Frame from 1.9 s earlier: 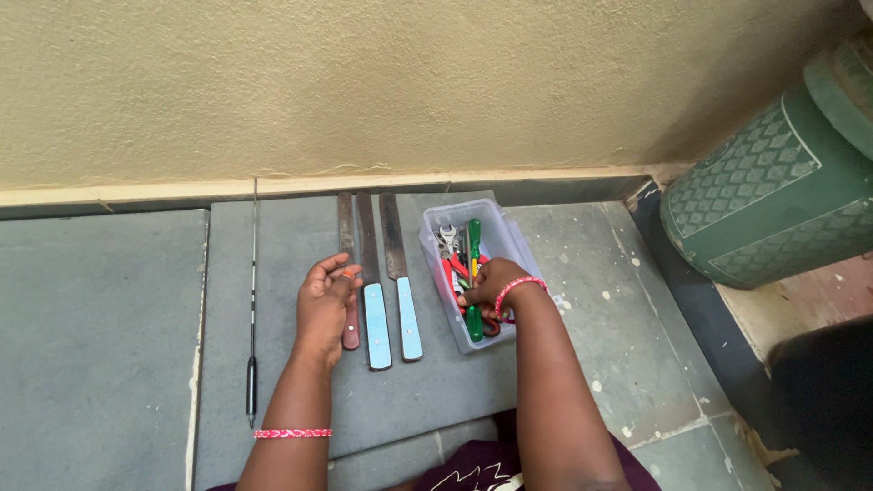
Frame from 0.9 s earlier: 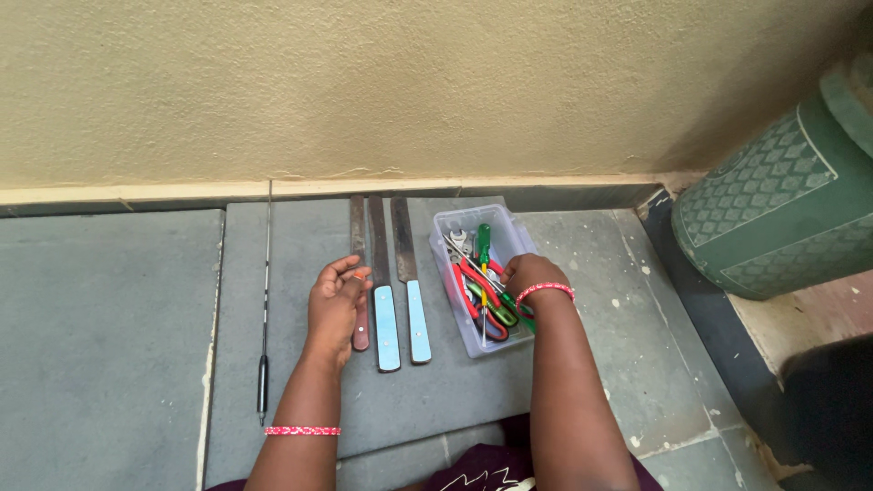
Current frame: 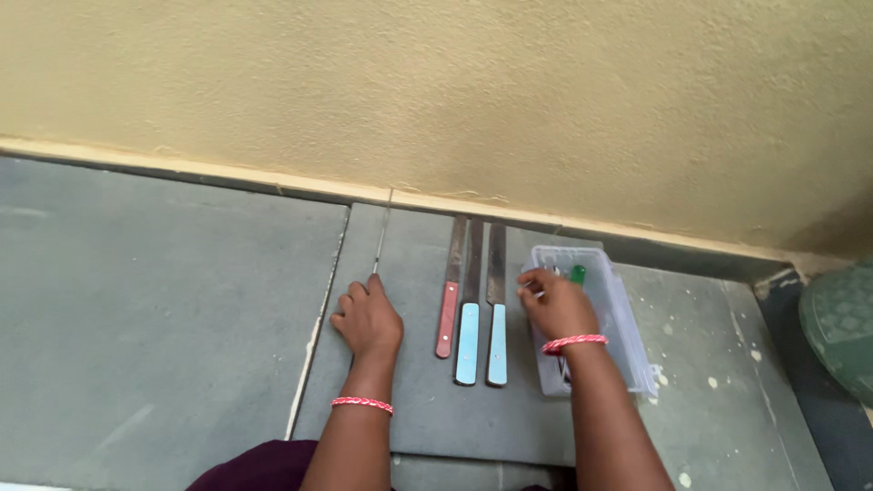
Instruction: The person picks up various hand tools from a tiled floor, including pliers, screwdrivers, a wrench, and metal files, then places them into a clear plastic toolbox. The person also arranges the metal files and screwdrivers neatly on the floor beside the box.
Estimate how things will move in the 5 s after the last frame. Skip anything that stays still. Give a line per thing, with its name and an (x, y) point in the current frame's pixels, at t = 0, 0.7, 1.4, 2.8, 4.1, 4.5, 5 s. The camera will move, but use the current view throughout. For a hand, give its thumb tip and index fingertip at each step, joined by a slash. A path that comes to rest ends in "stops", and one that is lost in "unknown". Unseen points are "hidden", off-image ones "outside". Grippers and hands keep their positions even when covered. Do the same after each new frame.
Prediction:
thin metal rod with black handle: (375, 270) (438, 276) (532, 223) (580, 258) (517, 293) (562, 288) (591, 311)
clear plastic toolbox: (589, 321) (589, 321) (589, 321) (404, 277) (356, 275) stops
green screwdriver with bare steel shaft: (490, 310) (365, 289) stops
left hand: (379, 302)/(371, 279) (445, 283)/(451, 273) (492, 320)/(487, 298) (399, 314)/(363, 294) (514, 229)/(529, 224) (510, 274)/(496, 249) (484, 343)/(478, 317)
right hand: (522, 292)/(524, 282) (448, 345)/(451, 351) (554, 293)/(540, 289) (599, 314)/(590, 302) (547, 365)/(534, 370) (555, 311)/(546, 315) (593, 329)/(589, 323)

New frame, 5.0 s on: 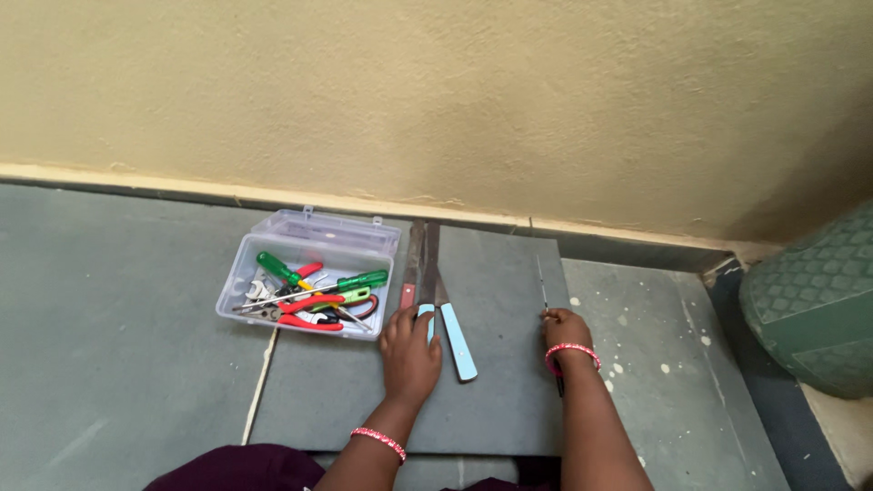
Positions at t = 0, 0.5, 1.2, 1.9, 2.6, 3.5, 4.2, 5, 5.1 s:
metal file with wide blue handle: (427, 300) (432, 302) (431, 302) (431, 302) (432, 304) (450, 299) stops
metal file with narrow blue handle: (446, 304) (446, 304) (446, 304) (446, 304) (448, 305) (492, 295) (518, 293) (525, 291) (525, 291)
left hand: (436, 340)/(428, 315) (437, 329)/(431, 306) (436, 328)/(431, 307) (434, 327)/(430, 307) (430, 331)/(429, 307) (454, 338)/(449, 301) (463, 324)/(447, 295) stops
right hand: (548, 320)/(545, 315) (546, 324)/(548, 317) (550, 319)/(554, 310) (553, 318)/(556, 310) (453, 349)/(464, 305) (494, 333)/(509, 306) (508, 329)/(535, 297) (520, 324)/(532, 300) (523, 317)/(537, 296)

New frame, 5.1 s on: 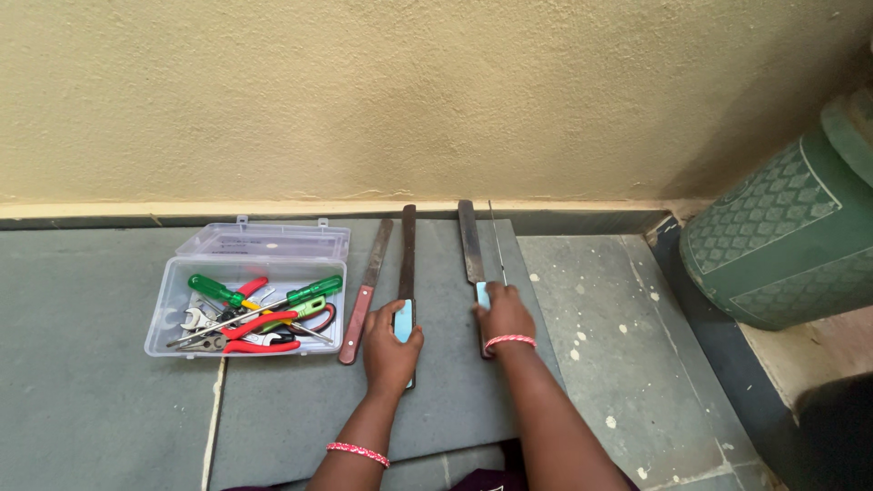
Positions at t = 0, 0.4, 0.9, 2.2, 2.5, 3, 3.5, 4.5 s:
thin metal rod with black handle: (503, 277) (503, 289) (503, 292) (493, 292) stops
metal file with wide blue handle: (406, 295) (406, 295) (407, 297) (424, 289) (449, 280) stops
left hand: (419, 329)/(401, 301) (417, 330)/(400, 304) (419, 332)/(402, 304) (426, 327)/(417, 313) (395, 326)/(388, 306) (384, 339)/(383, 314) (383, 340)/(380, 316) (393, 343)/(377, 312)
right hand: (480, 308)/(491, 285) (501, 309)/(509, 291) (499, 310)/(508, 292) (433, 319)/(436, 300) (456, 307)/(463, 289) (461, 309)/(468, 291) (446, 322)/(461, 295) (443, 315)/(455, 291)

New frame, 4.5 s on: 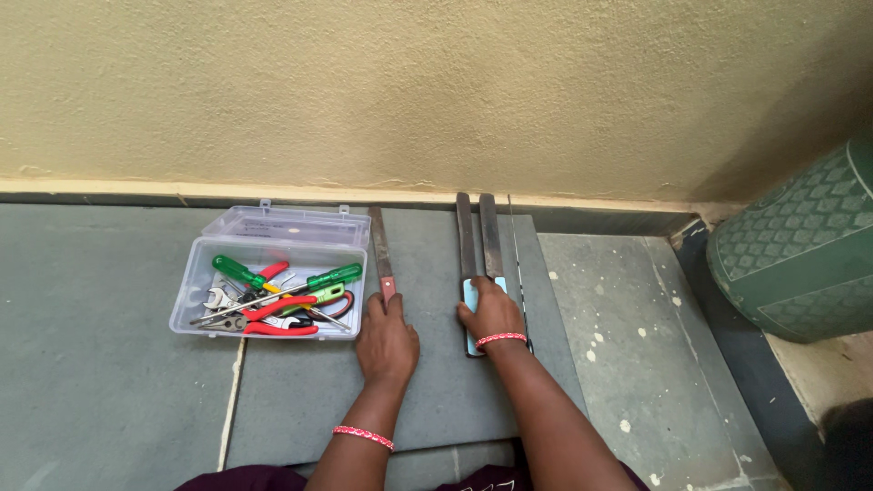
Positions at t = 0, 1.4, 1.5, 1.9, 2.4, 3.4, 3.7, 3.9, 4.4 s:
metal file with red-brown handle: (386, 277) (391, 276) (391, 275) (438, 254) (453, 249) (444, 260) stops
left hand: (410, 329)/(396, 297) (411, 323)/(378, 293) (409, 323)/(377, 295) (428, 308)/(416, 287) (450, 315)/(445, 304) (441, 333)/(438, 304) (442, 325)/(435, 303) stops
right hand: (460, 305)/(474, 281) (502, 294)/(517, 282) (524, 274)/(532, 268) (462, 283)/(456, 278) (452, 288)/(449, 279) (457, 300)/(451, 284) (446, 315)/(443, 288) stops

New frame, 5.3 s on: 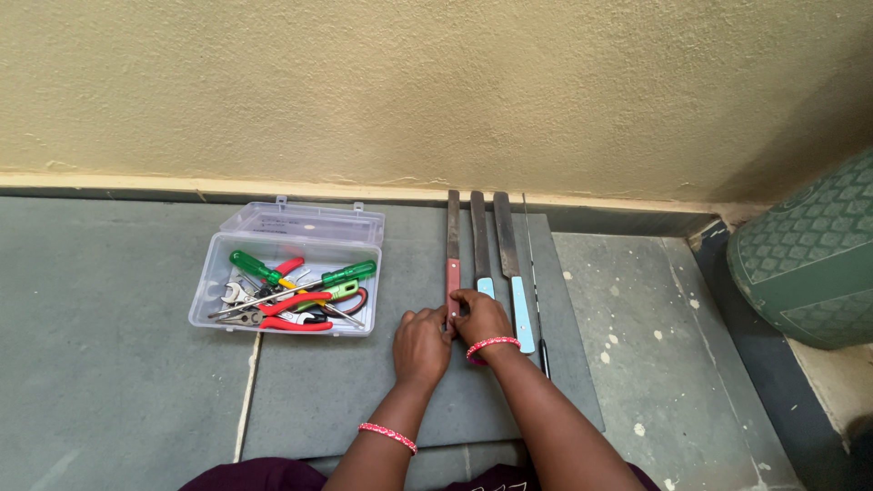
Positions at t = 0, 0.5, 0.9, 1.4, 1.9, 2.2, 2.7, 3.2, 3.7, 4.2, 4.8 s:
thin metal rod with black handle: (535, 289) (535, 289) (535, 289) (535, 289) (535, 289) (535, 289) (552, 287) (550, 289) (466, 317) stops
metal file with wide blue handle: (483, 274) (483, 273) (482, 272) (480, 273) (484, 272) (484, 271) (486, 272) (489, 273) (446, 293) stops
metal file with narrow blue handle: (514, 276) (514, 276) (514, 276) (513, 274) (520, 273) (521, 271) (487, 274) stops
green screwdriver with bare steel shaft: (300, 289) (300, 289) (300, 289) (300, 289) (300, 289) (300, 289) (300, 289) (300, 289) (300, 289) (313, 287) (333, 232)
left hand: (451, 333)/(446, 307) (453, 334)/(449, 308) (454, 334)/(448, 308) (464, 341)/(452, 304) (479, 357)/(488, 328) (478, 356)/(487, 326) (478, 358)/(487, 327) (484, 348)/(485, 317) (407, 292)/(408, 277) (331, 296)/(316, 283) (334, 233)/(324, 215)
right hand: (456, 319)/(456, 294) (483, 308)/(498, 286) (475, 313)/(497, 278) (505, 295)/(517, 277) (508, 301)/(525, 282) (506, 299)/(523, 281) (539, 300)/(547, 289) (537, 292)/(541, 287) (493, 279)/(494, 270) (455, 287)/(454, 276) (447, 280)/(445, 263)

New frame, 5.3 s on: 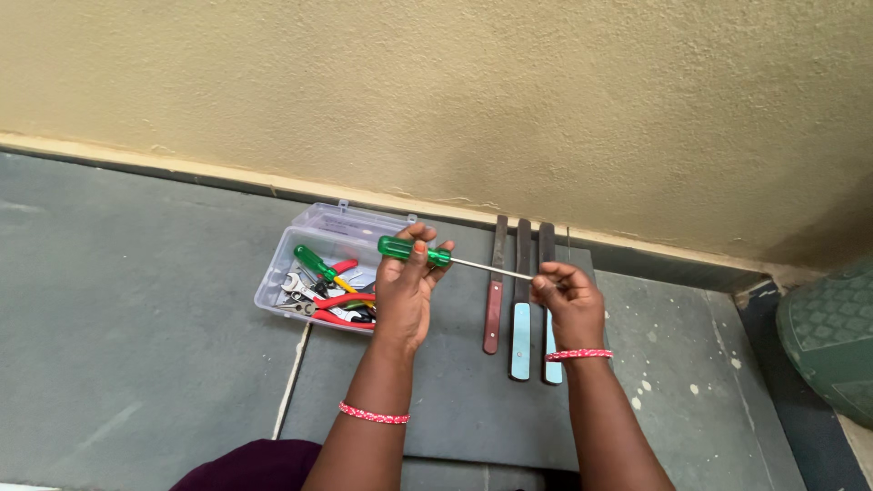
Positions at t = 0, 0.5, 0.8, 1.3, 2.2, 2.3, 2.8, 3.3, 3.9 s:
green screwdriver with bare steel shaft: (467, 263) (484, 260) (478, 256) (476, 265) (528, 239) (528, 240) (525, 249) (492, 262) (478, 284)
green screwdriver with yellow shaft: (344, 284) (344, 284) (344, 284) (344, 284) (346, 265) (351, 259) (445, 258) (469, 265) (474, 287)
left hand: (421, 245)/(421, 226) (434, 256)/(405, 226) (432, 252)/(396, 218) (444, 252)/(417, 214) (371, 274)/(360, 275) (366, 259)/(358, 255) (453, 275)/(437, 242) (473, 286)/(466, 249) (481, 309)/(479, 293)
right hand: (539, 279)/(542, 268) (572, 275)/(576, 266) (564, 275)/(565, 268) (497, 300)/(488, 297) (530, 281)/(515, 282) (531, 280)/(515, 282) (528, 283)/(507, 280) (497, 302)/(478, 295) (479, 314)/(468, 309)

